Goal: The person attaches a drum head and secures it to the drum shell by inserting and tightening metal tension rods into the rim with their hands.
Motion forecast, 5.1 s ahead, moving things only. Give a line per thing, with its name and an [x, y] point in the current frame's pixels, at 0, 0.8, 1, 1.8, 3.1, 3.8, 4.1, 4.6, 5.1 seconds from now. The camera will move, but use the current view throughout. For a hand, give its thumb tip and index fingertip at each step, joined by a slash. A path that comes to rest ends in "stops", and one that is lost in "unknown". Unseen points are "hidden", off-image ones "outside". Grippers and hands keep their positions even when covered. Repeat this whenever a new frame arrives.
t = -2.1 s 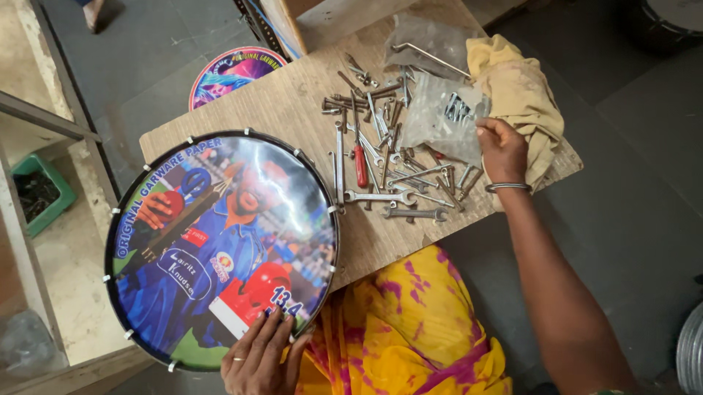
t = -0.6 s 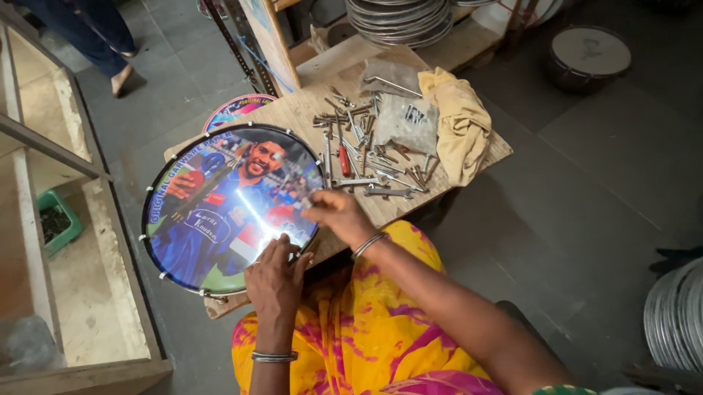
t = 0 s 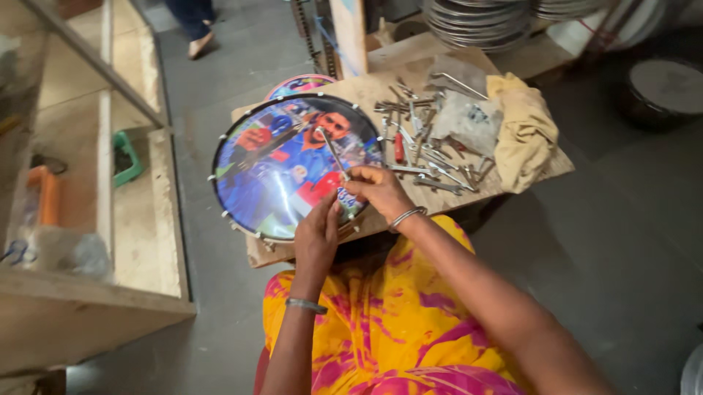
hooked metal tension rod: [333, 155] [317, 194] [318, 191] [296, 181] [294, 179] [294, 181] [295, 182] [291, 182] [297, 184]
left hand: [340, 210]/[338, 195] [308, 187]/[303, 189] [311, 187]/[307, 189] [299, 176]/[295, 177] [304, 184]/[295, 169] [300, 182]/[293, 169] [305, 181]/[300, 171] [298, 179]/[296, 173] [308, 182]/[306, 175]
right hand: [345, 184]/[343, 182] [333, 210]/[325, 196] [344, 191]/[329, 175] [344, 197]/[323, 184] [321, 196]/[321, 194] [323, 194]/[323, 193] [326, 191]/[327, 188] [343, 176]/[339, 175] [332, 181]/[327, 191]

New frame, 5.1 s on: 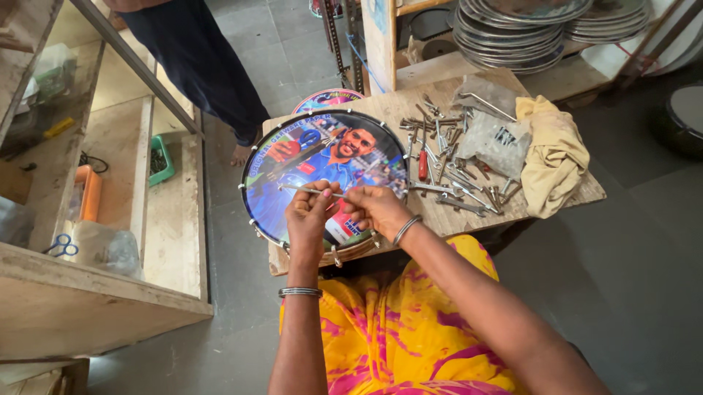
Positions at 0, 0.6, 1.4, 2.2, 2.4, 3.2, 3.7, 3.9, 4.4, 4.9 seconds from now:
hooked metal tension rod: [316, 192] [342, 197] [340, 173] [366, 152] [371, 148] [375, 163] [434, 148] [452, 146] [440, 130] [440, 130]
left hand: [327, 191]/[326, 184] [329, 190]/[328, 191] [331, 190]/[330, 182] [340, 180]/[339, 187] [340, 174]/[341, 183] [336, 182]/[333, 189] [374, 189]/[365, 185] [366, 217]/[361, 214] [378, 238]/[368, 233] [378, 238]/[368, 234]
right hand: [351, 191]/[345, 200] [360, 190]/[352, 196] [349, 195]/[348, 211] [356, 199]/[362, 194] [361, 197]/[368, 194] [374, 191]/[367, 198] [399, 194]/[395, 199] [435, 175]/[434, 180] [421, 228]/[416, 227] [389, 255]/[382, 253]

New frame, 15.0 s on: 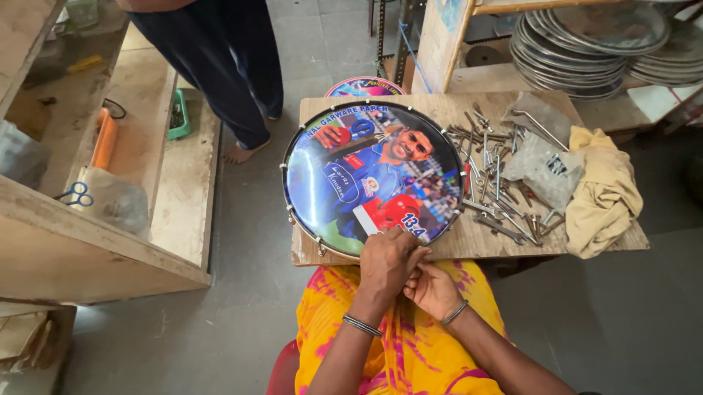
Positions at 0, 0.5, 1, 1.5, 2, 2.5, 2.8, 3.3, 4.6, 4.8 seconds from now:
drum with printed cricketer drum head: [373, 181] [378, 179] [376, 179] [378, 178] [377, 181] [376, 182] [375, 181] [376, 181] [390, 185] [381, 185]
left hand: [426, 250]/[416, 246] [426, 249]/[415, 245] [426, 247]/[414, 242] [426, 248]/[414, 243] [425, 248]/[413, 242] [427, 248]/[415, 243] [427, 249]/[415, 243] [428, 248]/[417, 242] [374, 262]/[368, 250] [331, 253]/[327, 241]
right hand: [424, 260]/[418, 267] [417, 256]/[415, 266] [419, 257]/[412, 264] [416, 256]/[410, 268] [418, 260]/[410, 267] [415, 258]/[412, 265] [417, 259]/[413, 266] [416, 259]/[414, 266] [443, 262]/[433, 270] [443, 263]/[435, 269]

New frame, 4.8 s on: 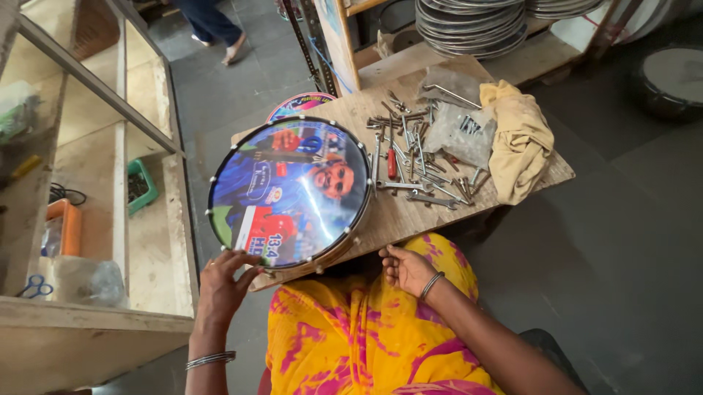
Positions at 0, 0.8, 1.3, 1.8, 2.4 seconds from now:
drum with printed cricketer drum head: [290, 195] [295, 190] [302, 199] [298, 203] [339, 198]
left hand: [264, 270]/[257, 261] [242, 248]/[205, 246] [247, 258]/[262, 248] [251, 265]/[262, 250] [316, 280]/[338, 255]
right hand: [392, 247]/[385, 255] [402, 188]/[393, 193] [391, 159]/[370, 166] [367, 162]/[361, 157] [330, 126]/[332, 104]

